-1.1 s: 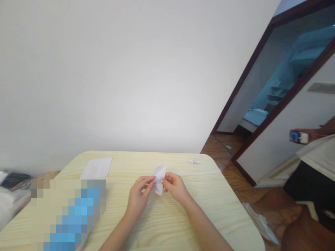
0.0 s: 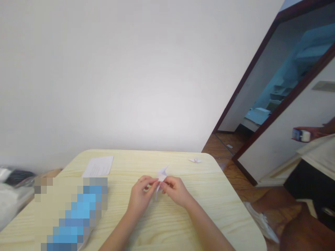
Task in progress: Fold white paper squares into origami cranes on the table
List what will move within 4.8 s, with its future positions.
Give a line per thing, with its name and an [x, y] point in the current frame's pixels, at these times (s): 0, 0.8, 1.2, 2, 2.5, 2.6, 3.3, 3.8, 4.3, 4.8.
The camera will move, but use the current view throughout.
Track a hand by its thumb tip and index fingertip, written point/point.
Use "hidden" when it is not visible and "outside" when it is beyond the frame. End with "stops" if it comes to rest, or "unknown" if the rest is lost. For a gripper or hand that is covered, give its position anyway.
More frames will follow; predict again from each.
folded white origami paper: [161, 178] [162, 193] [168, 193] [160, 180] [162, 183] [162, 183] [160, 179] [160, 178] [160, 178] [161, 181]
left hand: [158, 183]/[159, 182] [159, 186]/[161, 185] [160, 190]/[167, 187] [158, 185]/[158, 183] [158, 186]/[159, 186] [158, 186]/[159, 185] [158, 185]/[161, 182] [157, 184]/[159, 183] [158, 185]/[160, 182] [159, 186]/[160, 185]
right hand: [161, 183]/[160, 190] [165, 183]/[162, 183] [171, 175]/[171, 177] [164, 185]/[164, 177] [164, 184]/[164, 180] [164, 184]/[164, 181] [163, 185]/[163, 181] [168, 179]/[170, 177] [163, 184]/[164, 184] [165, 184]/[166, 185]

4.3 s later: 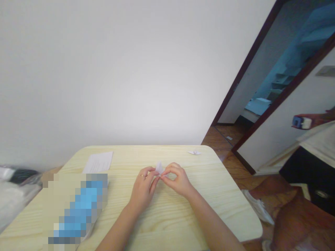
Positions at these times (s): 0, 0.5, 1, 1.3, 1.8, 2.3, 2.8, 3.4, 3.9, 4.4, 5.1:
folded white origami paper: [159, 171] [160, 174] [162, 174] [162, 174] [162, 176] [161, 177] [156, 170] [159, 172] [159, 172] [157, 173] [162, 184]
left hand: [157, 178]/[159, 174] [158, 178]/[159, 177] [157, 178]/[158, 177] [157, 178]/[157, 176] [159, 179]/[159, 179] [157, 176]/[157, 178] [150, 170]/[151, 172] [155, 173]/[155, 171] [157, 174]/[156, 170] [154, 173]/[156, 171] [160, 179]/[162, 177]
right hand: [162, 177]/[162, 176] [163, 176]/[165, 177] [171, 169]/[168, 165] [164, 177]/[162, 173] [164, 178]/[163, 177] [166, 174]/[165, 175] [169, 170]/[168, 165] [161, 174]/[159, 173] [159, 176]/[156, 173] [162, 176]/[158, 171] [166, 173]/[164, 174]

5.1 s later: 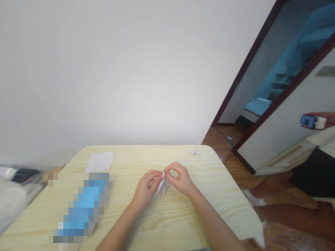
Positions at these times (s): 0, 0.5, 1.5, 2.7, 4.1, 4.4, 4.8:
folded white origami paper: [163, 183] [164, 181] [163, 183] [164, 175] [163, 182] stops

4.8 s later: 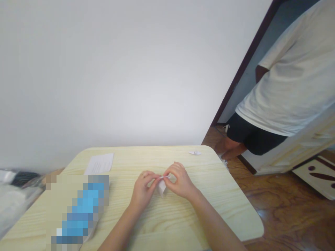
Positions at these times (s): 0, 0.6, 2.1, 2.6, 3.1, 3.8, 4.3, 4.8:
folded white origami paper: [162, 184] [163, 187] [161, 170] [160, 175] [161, 186] [155, 174] [160, 175] [160, 172]
left hand: [160, 179]/[162, 178] [160, 181]/[161, 180] [158, 176]/[159, 172] [157, 177]/[159, 174] [160, 179]/[161, 178] [152, 173]/[151, 173] [158, 179]/[160, 171] [159, 180]/[160, 175]
right hand: [166, 178]/[165, 178] [168, 178]/[167, 180] [162, 175]/[160, 181] [163, 175]/[161, 176] [166, 176]/[164, 175] [153, 188]/[154, 185] [169, 176]/[167, 177] [166, 181]/[165, 182]

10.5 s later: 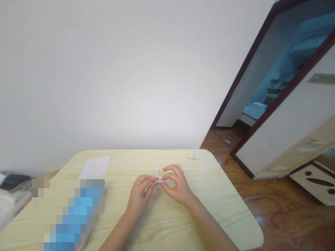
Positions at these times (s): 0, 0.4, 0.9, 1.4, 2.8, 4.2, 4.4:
left hand: [156, 183]/[158, 179] [157, 184]/[158, 182] [154, 182]/[155, 181] [150, 176]/[150, 176] [156, 181]/[155, 179] stops

